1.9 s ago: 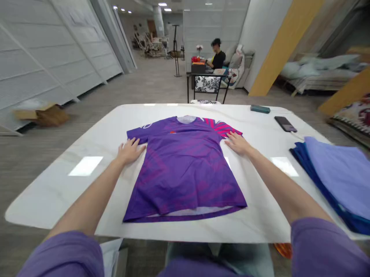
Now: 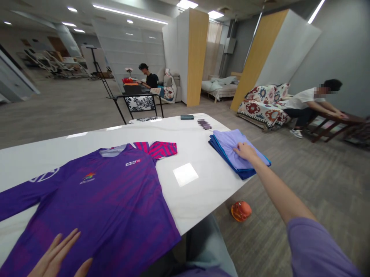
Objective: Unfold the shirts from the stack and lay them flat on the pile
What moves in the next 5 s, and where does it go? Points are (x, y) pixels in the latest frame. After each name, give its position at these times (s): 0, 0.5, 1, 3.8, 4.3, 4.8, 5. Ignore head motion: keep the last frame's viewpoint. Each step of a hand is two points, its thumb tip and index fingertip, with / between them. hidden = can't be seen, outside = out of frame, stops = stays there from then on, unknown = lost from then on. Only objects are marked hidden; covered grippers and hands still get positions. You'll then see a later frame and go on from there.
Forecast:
lavender printed T-shirt: (237, 148) (199, 221) (195, 270) outside (119, 220) (118, 221) (119, 217)
right hand: (230, 143)/(237, 146) outside (207, 238)/(196, 214) (106, 194)/(136, 191) (130, 141)/(140, 140) (152, 147)/(156, 145) (153, 140)/(157, 139)

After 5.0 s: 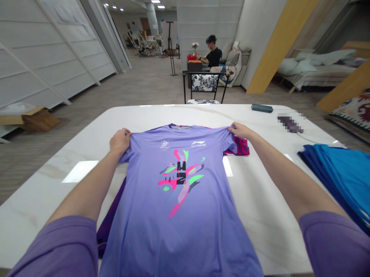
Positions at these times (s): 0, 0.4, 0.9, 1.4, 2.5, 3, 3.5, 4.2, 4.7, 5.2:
lavender printed T-shirt: (178, 192) (181, 184) (180, 188) (177, 185) stops
blue T-shirt with white logo: (344, 175) (344, 175) (344, 175) (344, 175) (344, 175) (344, 175) (356, 181) (286, 220) (246, 218) (245, 202)
left hand: (131, 134)/(130, 134) (151, 156)/(147, 149) (115, 273)/(124, 258) (107, 218)/(109, 213) (169, 157)/(171, 148) unknown
right hand: (227, 130)/(230, 130) (224, 147)/(229, 140) (258, 258)/(249, 254) (234, 224)/(228, 213) (219, 159)/(219, 144) outside outside unknown

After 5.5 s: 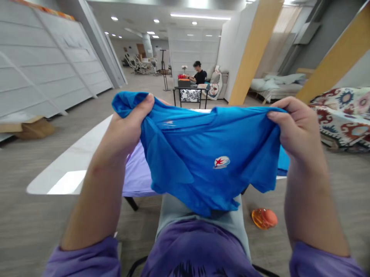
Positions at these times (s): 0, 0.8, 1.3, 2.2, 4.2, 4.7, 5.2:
blue T-shirt with white logo: (208, 158) (199, 179) (150, 191) (170, 165) (163, 155) stops
blue T-shirt with white logo: (284, 160) (284, 160) (284, 160) (284, 160) (284, 148) (237, 162) (233, 165)
left hand: (157, 95)/(164, 106) (138, 181)/(137, 179) unknown
right hand: (265, 112)/(267, 115) (219, 146)/(217, 142) (231, 142)/(225, 139) (187, 119)/(192, 119) (281, 155)/(279, 151) (223, 178)/(221, 168) (247, 157)/(250, 153)

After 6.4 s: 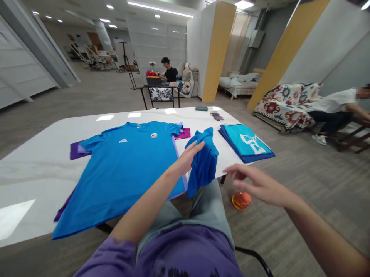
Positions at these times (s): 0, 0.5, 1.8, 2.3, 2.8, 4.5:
blue T-shirt with white logo: (202, 160) (207, 186) (243, 167) (254, 161) (182, 191) (109, 143)
left hand: (204, 143)/(209, 145) (209, 204)/(198, 200) (203, 194)/(208, 188) (190, 163)/(184, 159) (201, 158)/(195, 148) unknown
right hand: (231, 187)/(221, 178) (218, 139)/(219, 135) unknown

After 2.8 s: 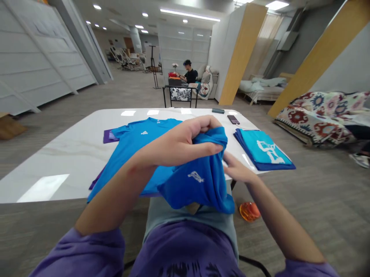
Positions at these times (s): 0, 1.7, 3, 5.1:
blue T-shirt with white logo: (199, 177) (136, 133) (151, 149) (153, 149)
turquoise T-shirt with white print: (265, 148) (265, 148) (265, 148) (223, 169)

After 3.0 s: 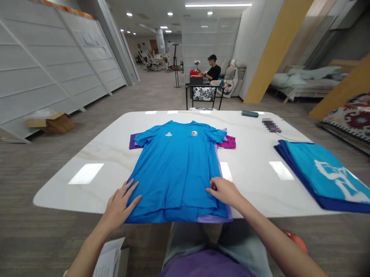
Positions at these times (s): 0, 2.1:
turquoise T-shirt with white print: (327, 171) (258, 190)
right hand: (208, 187)/(213, 188) (319, 186)/(322, 188)

